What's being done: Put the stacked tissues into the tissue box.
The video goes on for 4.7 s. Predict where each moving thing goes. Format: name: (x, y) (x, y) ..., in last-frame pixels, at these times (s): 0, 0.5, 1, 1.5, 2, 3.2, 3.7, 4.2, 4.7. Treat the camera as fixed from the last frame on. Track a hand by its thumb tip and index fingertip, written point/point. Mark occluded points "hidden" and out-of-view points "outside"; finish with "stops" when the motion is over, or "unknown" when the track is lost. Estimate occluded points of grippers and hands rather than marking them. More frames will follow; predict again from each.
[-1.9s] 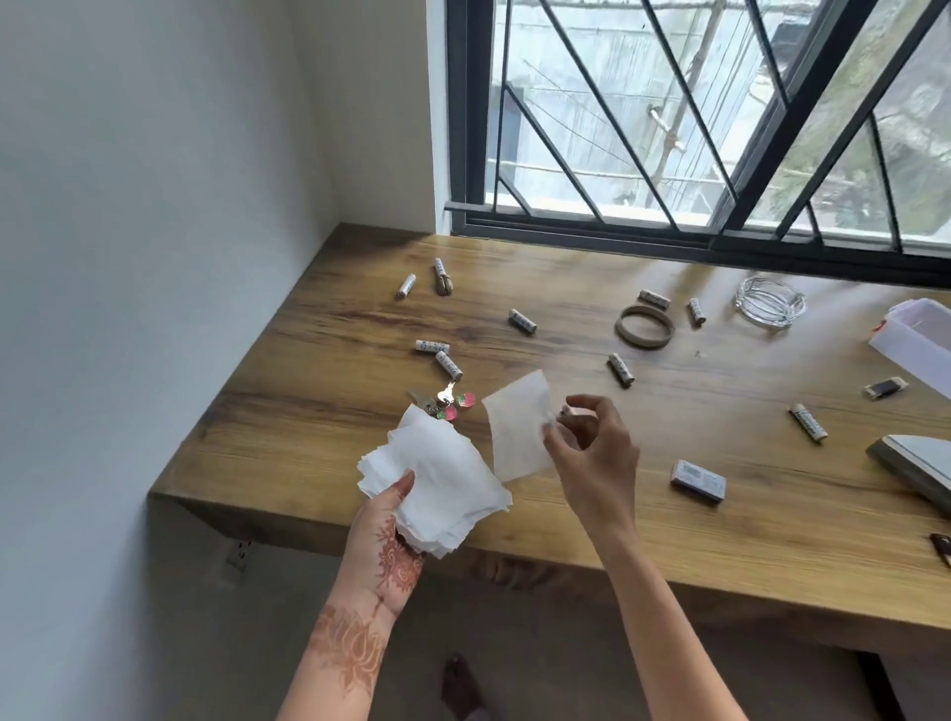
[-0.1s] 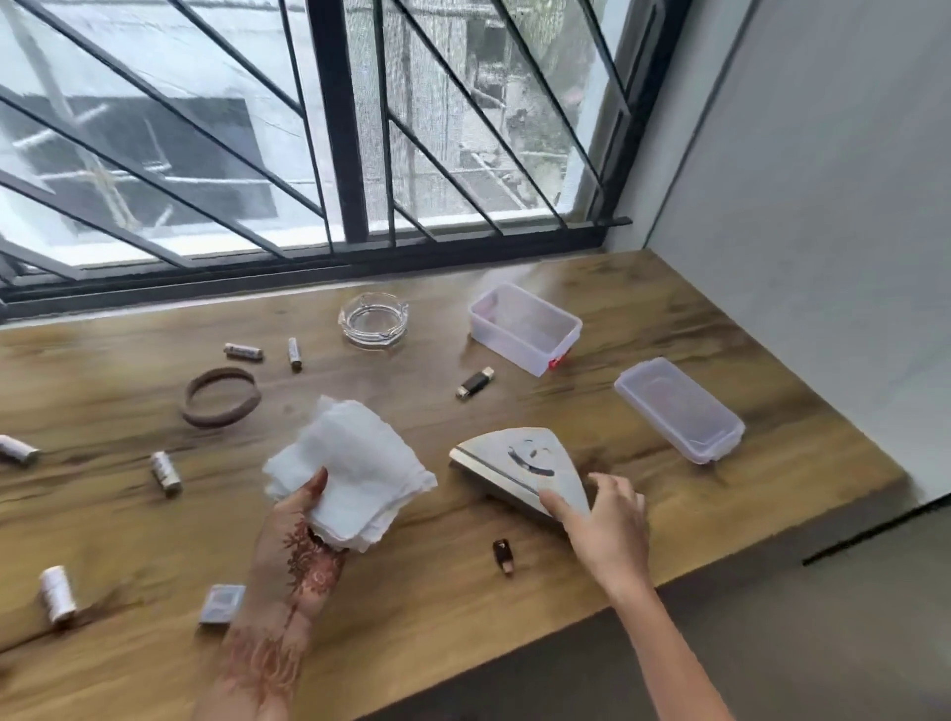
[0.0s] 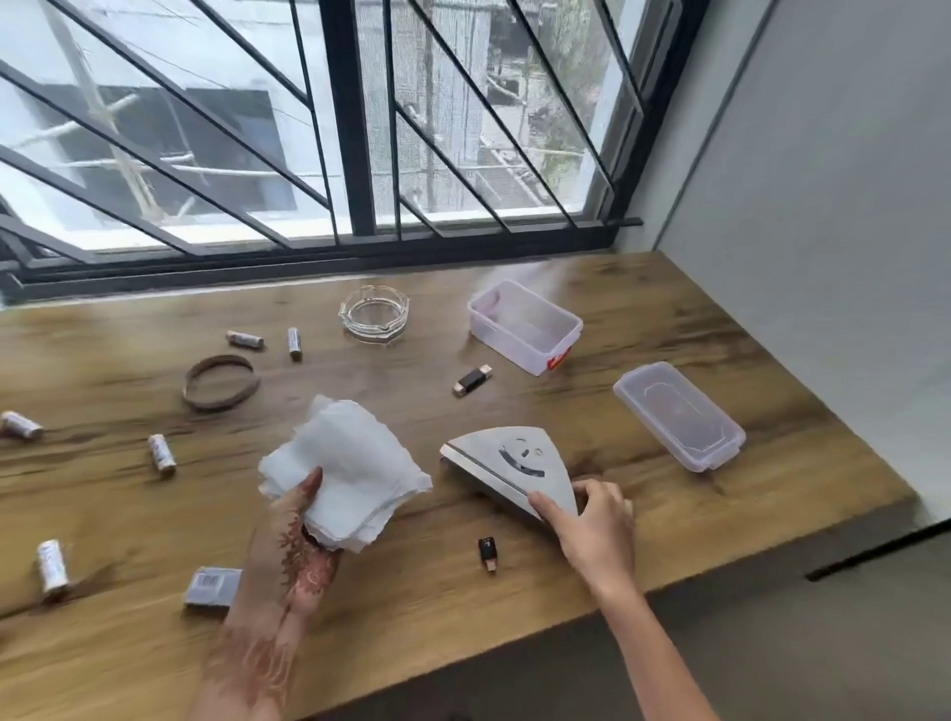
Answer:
stack of white tissues: (345, 470) (370, 469) (371, 465) (399, 459) (467, 441) (509, 385) (520, 397) (512, 374) (517, 380)
metal smiley tissue holder: (513, 468) (516, 452) (503, 439) (515, 435) stops
left hand: (324, 462)/(339, 436) (346, 457)/(357, 431) (345, 455)/(359, 429) (378, 447)/(397, 429) (452, 417)/(466, 410) (498, 366)/(511, 368) (480, 377)/(501, 379) (458, 352)/(492, 352) (498, 370)/(504, 373)
right hand: (533, 489)/(569, 483) (520, 488)/(559, 464) (497, 479)/(524, 456) (502, 444)/(538, 421) (488, 418)/(466, 421) (510, 430)/(518, 403) (525, 441)/(513, 425) (513, 416)/(514, 399) (521, 439)/(524, 426)

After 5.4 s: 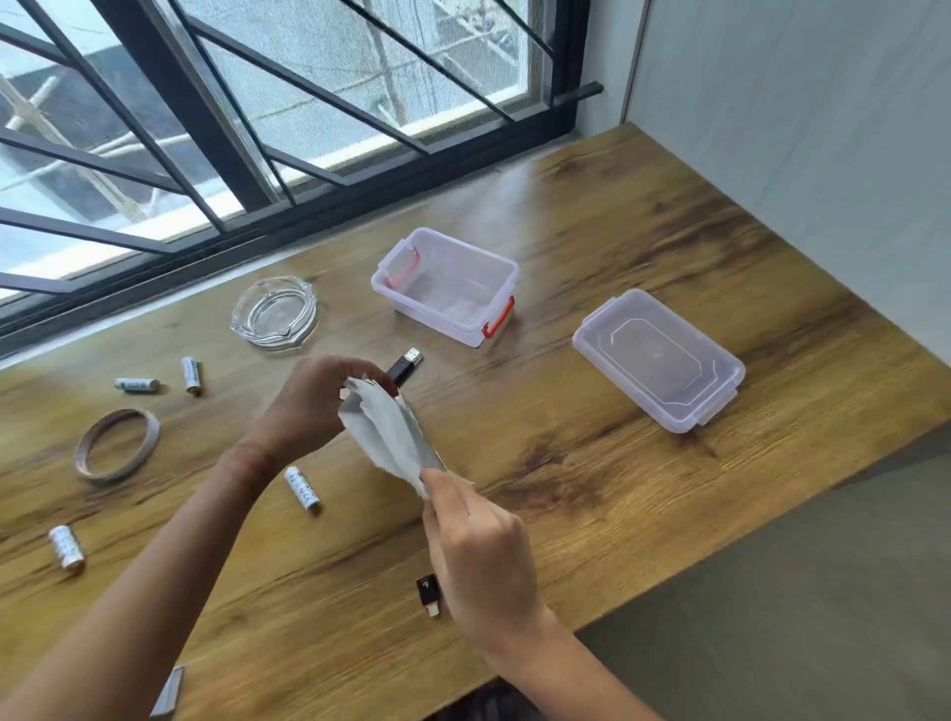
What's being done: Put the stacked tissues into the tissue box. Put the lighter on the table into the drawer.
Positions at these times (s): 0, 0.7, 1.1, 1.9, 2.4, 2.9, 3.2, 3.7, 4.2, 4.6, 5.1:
stack of white tissues: (389, 434) (406, 447) (405, 442) (568, 215) (696, 61) (680, 78) (664, 91) stops
metal smiley tissue holder: (426, 450) (426, 450) (410, 465) (548, 261) (675, 112) (659, 124) (648, 132) (652, 137) stops
left hand: (360, 406)/(402, 400) (363, 449)/(345, 406) (415, 503)/(408, 449) (544, 329)/(572, 257) (688, 165)/(715, 107) (680, 157)/(707, 108) (668, 165)/(687, 123) (671, 180)/(704, 126) (628, 213)/(613, 169) (437, 406)/(425, 350) (308, 569)/(300, 527)
right hand: (423, 508)/(423, 482) (418, 519)/(459, 458) (423, 513)/(449, 458) (554, 322)/(574, 294) (695, 146)/(703, 127) (675, 152)/(678, 136) (668, 156)/(671, 141) (666, 151)/(678, 141) (657, 169)/(700, 119) (497, 343)/(512, 307) (393, 541)/(413, 516)

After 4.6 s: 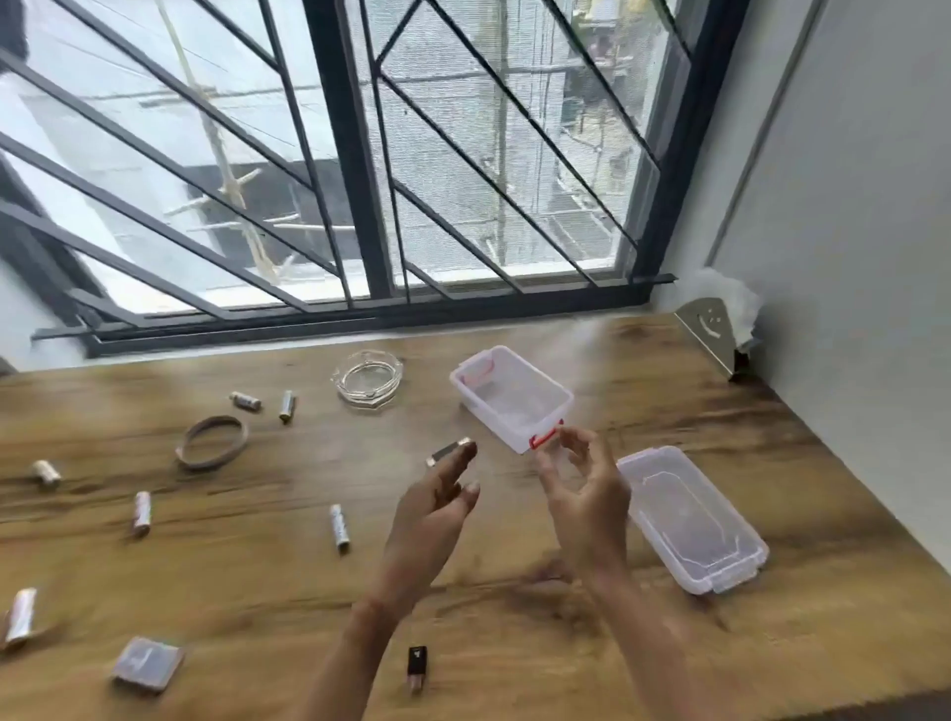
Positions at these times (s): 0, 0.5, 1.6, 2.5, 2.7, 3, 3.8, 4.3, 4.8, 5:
small black adapter: (418, 666) (418, 666) (373, 625) outside outside outside outside outside outside outside
black USB-stick-like lighter with silver ends: (449, 452) (449, 452) (449, 452) (344, 660) outside outside outside outside outside outside
wooden drawer: hidden hidden hidden hidden hidden outside (595, 719) outside outside outside
left hand: (475, 488)/(479, 440) (325, 596)/(334, 555) (353, 625)/(377, 601) (314, 636)/(365, 643) (330, 697)/(373, 702) outside outside outside outside outside
right hand: (538, 452)/(558, 427) (398, 602)/(421, 586) (408, 501)/(413, 492) (326, 678)/(341, 655) outside/(334, 710) outside outside outside outside outside

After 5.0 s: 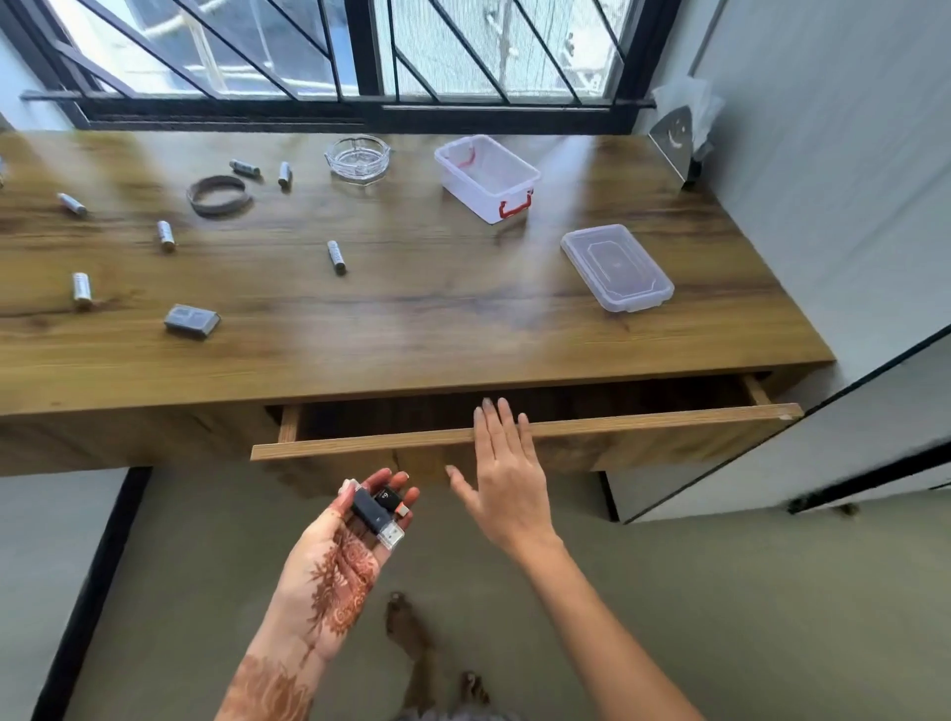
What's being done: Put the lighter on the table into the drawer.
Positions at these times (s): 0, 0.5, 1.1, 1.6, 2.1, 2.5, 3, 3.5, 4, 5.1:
small black adapter: (389, 501) (360, 558) (350, 587) (372, 465) (379, 446) (388, 465) (388, 465) (388, 465) (388, 465) hidden
black USB-stick-like lighter with silver ends: (374, 514) (368, 520) (369, 524) (397, 473) (405, 473) (389, 471) (390, 493) (390, 493) (390, 493) hidden
wooden drawer: (529, 436) (531, 453) (537, 495) (540, 484) (540, 484) (540, 484) (540, 484) (545, 486) (538, 446) (528, 397)
left hand: (351, 475)/(397, 477) (341, 475)/(387, 482) (370, 502)/(394, 491) (404, 466)/(404, 459) (420, 473)/(408, 474) (391, 471)/(376, 472) (370, 492)/(360, 465) (400, 573)/(359, 504) (345, 516)/(358, 436) (353, 387)/(359, 339)
right hand: (452, 464)/(485, 412) (449, 495)/(486, 455) (456, 530)/(475, 489) (405, 473)/(413, 460) (414, 476)/(425, 469) (421, 475)/(427, 466) (448, 479)/(449, 465) (464, 592)/(494, 507) (473, 531)/(487, 442) (520, 381)/(507, 343)

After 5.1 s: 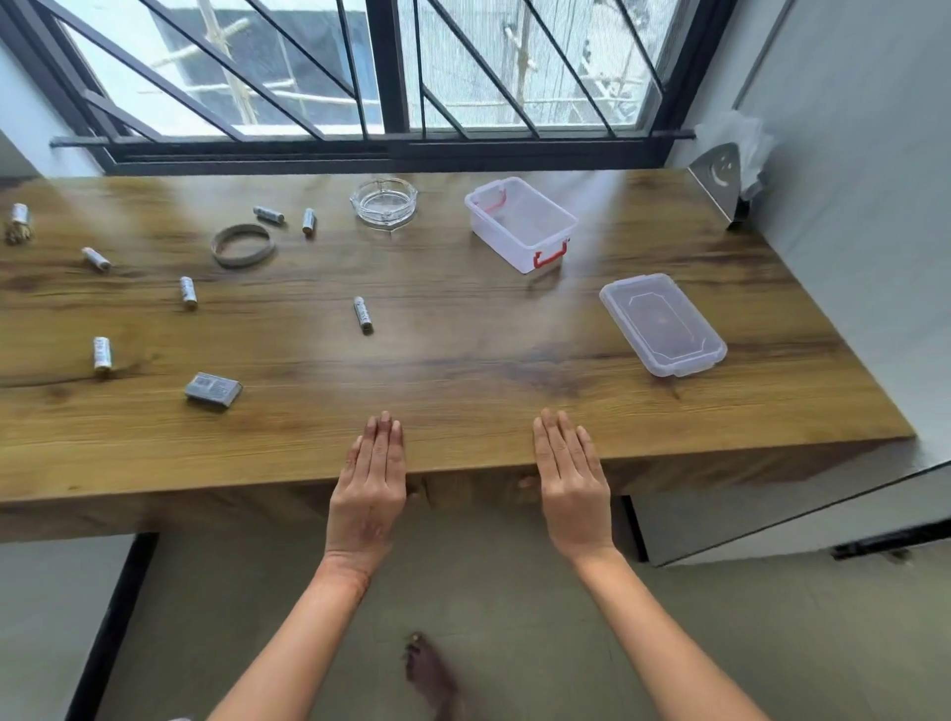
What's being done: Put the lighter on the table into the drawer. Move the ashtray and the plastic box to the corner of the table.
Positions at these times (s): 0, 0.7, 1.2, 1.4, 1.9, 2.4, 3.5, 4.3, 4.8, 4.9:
wooden drawer: (572, 482) (549, 480) hidden hidden hidden hidden hidden hidden hidden hidden
glass ashtray: (385, 202) (385, 202) (385, 202) (384, 198) (388, 191) (528, 142) (675, 206) (680, 200) stops
left hand: (381, 462)/(389, 413) (417, 308)/(357, 258) (357, 185)/(330, 178) (357, 170)/(346, 183) (349, 141)/(358, 167) (487, 78)/(501, 94) (658, 158)/(675, 173) (642, 141)/(630, 163) (522, 176)/(539, 192) (494, 194)/(504, 211)
right hand: (560, 456)/(547, 416) (429, 322)/(469, 266) (378, 209)/(412, 175) (365, 215)/(401, 180) (375, 211)/(408, 177) (498, 157)/(562, 116) (658, 207)/(713, 190) (661, 186)/(711, 165) (565, 228)/(609, 212) (546, 239)/(584, 229)

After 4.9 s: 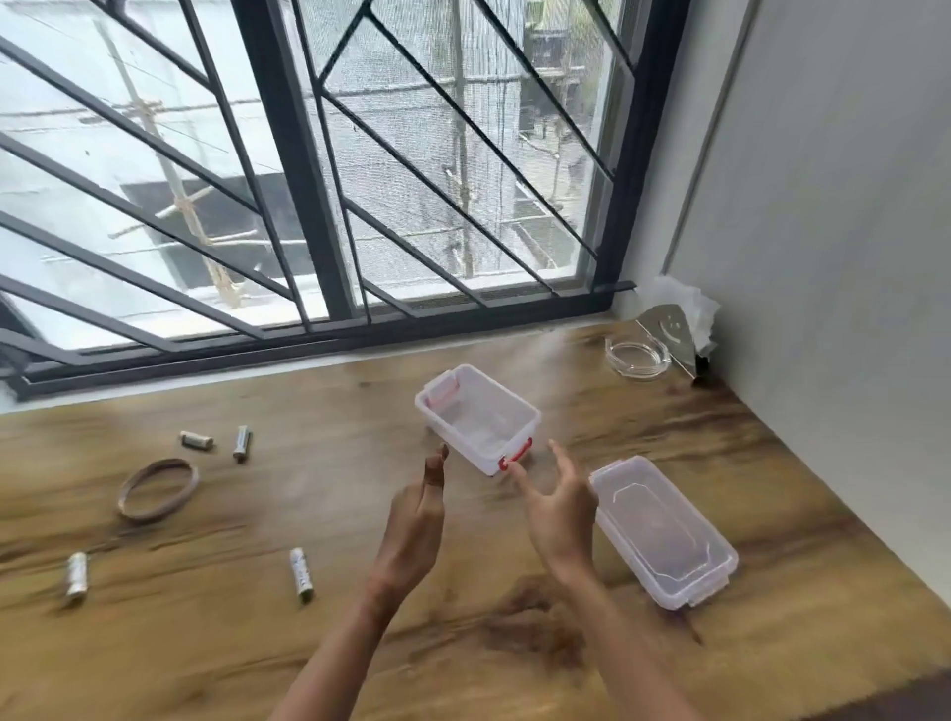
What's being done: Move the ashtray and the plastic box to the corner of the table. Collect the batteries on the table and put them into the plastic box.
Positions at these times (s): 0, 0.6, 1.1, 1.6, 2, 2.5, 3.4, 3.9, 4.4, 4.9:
clear plastic box with red latches: (477, 418) (476, 418) (439, 404) (321, 453) (306, 460) stops
white battery: (300, 574) (300, 574) (300, 574) (300, 574) (300, 574) (297, 560) (188, 463) (208, 431) (225, 405) (299, 468)
white battery: (76, 575) (76, 575) (76, 575) (76, 575) (76, 575) (76, 575) (80, 522) (167, 428) (200, 439) (198, 440)
white battery: (242, 443) (242, 443) (242, 443) (242, 443) (242, 443) (242, 443) (242, 443) (234, 432) (225, 421) (294, 468)
left hand: (438, 446)/(455, 433) (407, 386)/(440, 391) (340, 384)/(388, 387) (191, 475)/(260, 470) (187, 482)/(242, 479) (192, 575)/(202, 563) (73, 518)/(64, 532) (163, 422)/(169, 415) (186, 435)/(203, 429) (212, 436)/(213, 438)
right hand: (506, 464)/(547, 437) (494, 446)/(508, 429) (479, 428)/(493, 392) (378, 450)/(390, 420) (354, 456)/(377, 425) (284, 555)/(296, 552) (171, 472)/(187, 454) (224, 425)/(225, 420) (208, 419)/(217, 411) (287, 470)/(280, 463)

